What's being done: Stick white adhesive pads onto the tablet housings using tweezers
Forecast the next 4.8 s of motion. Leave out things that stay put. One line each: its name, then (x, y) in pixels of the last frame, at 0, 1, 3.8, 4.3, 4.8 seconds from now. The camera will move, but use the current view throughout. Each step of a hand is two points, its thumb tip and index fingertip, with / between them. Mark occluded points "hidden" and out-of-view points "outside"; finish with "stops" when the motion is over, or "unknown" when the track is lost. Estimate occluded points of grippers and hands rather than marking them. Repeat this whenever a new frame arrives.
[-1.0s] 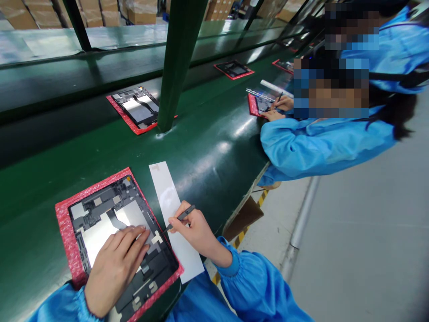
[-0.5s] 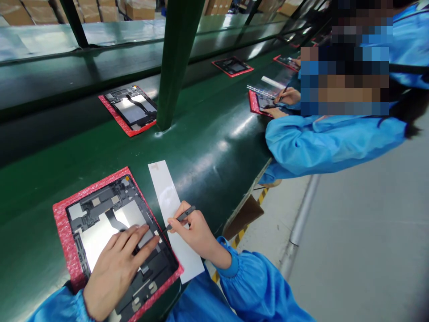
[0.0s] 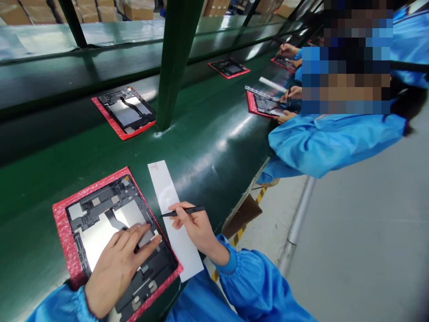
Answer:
black tweezers: (184, 211) (156, 220) hidden hidden hidden
tablet housing on red bubble wrap: (125, 111) (125, 111) (111, 207) (109, 251) (117, 236)
left hand: (138, 245)/(161, 235) (144, 246)/(149, 231) (85, 198)/(86, 186) (104, 253)/(97, 232) (169, 211)/(166, 193)
right hand: (178, 206)/(170, 209) (158, 240)/(141, 212) unknown

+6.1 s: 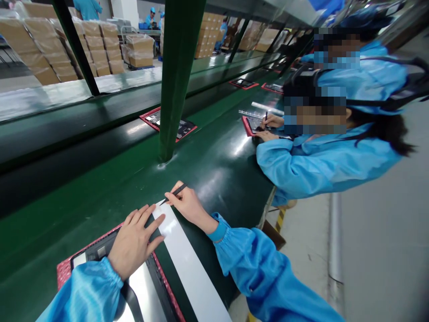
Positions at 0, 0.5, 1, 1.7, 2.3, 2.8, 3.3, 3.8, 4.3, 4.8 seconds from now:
black tweezers: (174, 193) (171, 193) (181, 186) (188, 262) (195, 260) (193, 277) (189, 278) stops
small white adhesive pad: (158, 206) (155, 205) (157, 199) (159, 294) (166, 287) (164, 307) (163, 307) (162, 305) stops
left hand: (161, 235)/(165, 216) (162, 235)/(165, 215) (164, 232)/(163, 210) (152, 302)/(154, 288) (143, 312)/(149, 292) outside/(150, 303) (147, 317)/(152, 295) stops
right hand: (166, 192)/(172, 196) (165, 191)/(172, 195) (170, 183)/(176, 185) (179, 257)/(187, 264) (185, 254)/(193, 259) (177, 274)/(188, 278) (176, 276)/(186, 279) stops

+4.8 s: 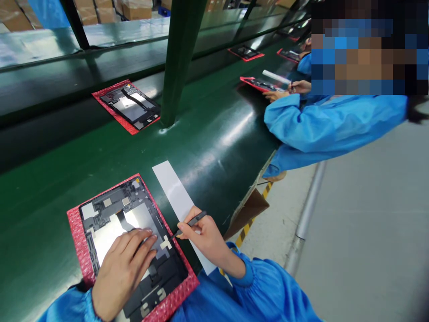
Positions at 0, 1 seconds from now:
left hand: (152, 253)/(156, 237) (149, 252)/(170, 239)
right hand: (177, 222)/(185, 228) (189, 212)/(183, 216)

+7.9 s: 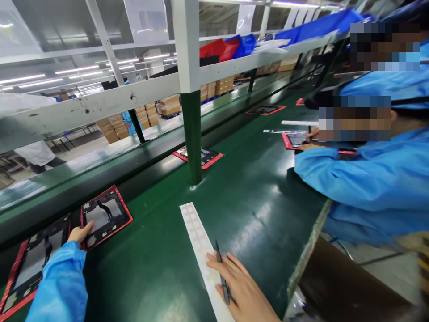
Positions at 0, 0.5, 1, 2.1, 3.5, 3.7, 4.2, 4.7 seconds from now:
black tweezers: (222, 273) (221, 267) (220, 265) (259, 277) (265, 294) (259, 284) (270, 290) (238, 279)
tablet housing on red bubble wrap: (106, 216) (156, 282) (165, 297) (160, 288) stops
small white adhesive pad: hidden hidden hidden hidden (240, 307) (240, 307) (243, 308) (213, 296)
left hand: (93, 212)/(91, 215) (128, 294)/(123, 290) outside/(143, 293) (213, 302)/(215, 290) outside/(245, 316) outside/(245, 311) outside/(251, 311) (178, 306)/(186, 302)
right hand: (221, 283)/(206, 264) (225, 281)/(205, 262) (219, 273)/(205, 262) (242, 268)/(252, 277) (245, 287)/(254, 298) (244, 285)/(253, 298) (249, 280)/(258, 297) (226, 268)/(237, 278)

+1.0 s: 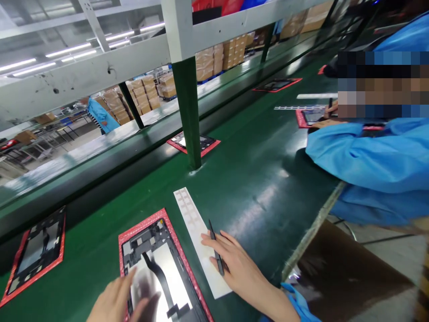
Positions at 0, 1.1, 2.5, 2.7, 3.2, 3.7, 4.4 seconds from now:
black tweezers: (216, 248) (254, 260) (259, 275) (254, 266) (264, 272) (231, 262) (206, 267)
tablet housing on red bubble wrap: (161, 276) (154, 270) stops
small white adhesive pad: hidden hidden (232, 286) (232, 286) (235, 287) (205, 277) (184, 290)
left hand: (144, 299)/(141, 271) (206, 281)/(209, 270) (211, 300)/(237, 293) (216, 298)/(238, 289) (235, 309)/(244, 289) (172, 284)/(180, 280) (172, 288)/(178, 280)
right hand: (214, 255)/(200, 245) (237, 251)/(246, 259) (239, 269)/(247, 279) (238, 267)/(246, 278) (243, 262)/(251, 278) (220, 252)/(231, 260) (194, 266)/(203, 272)

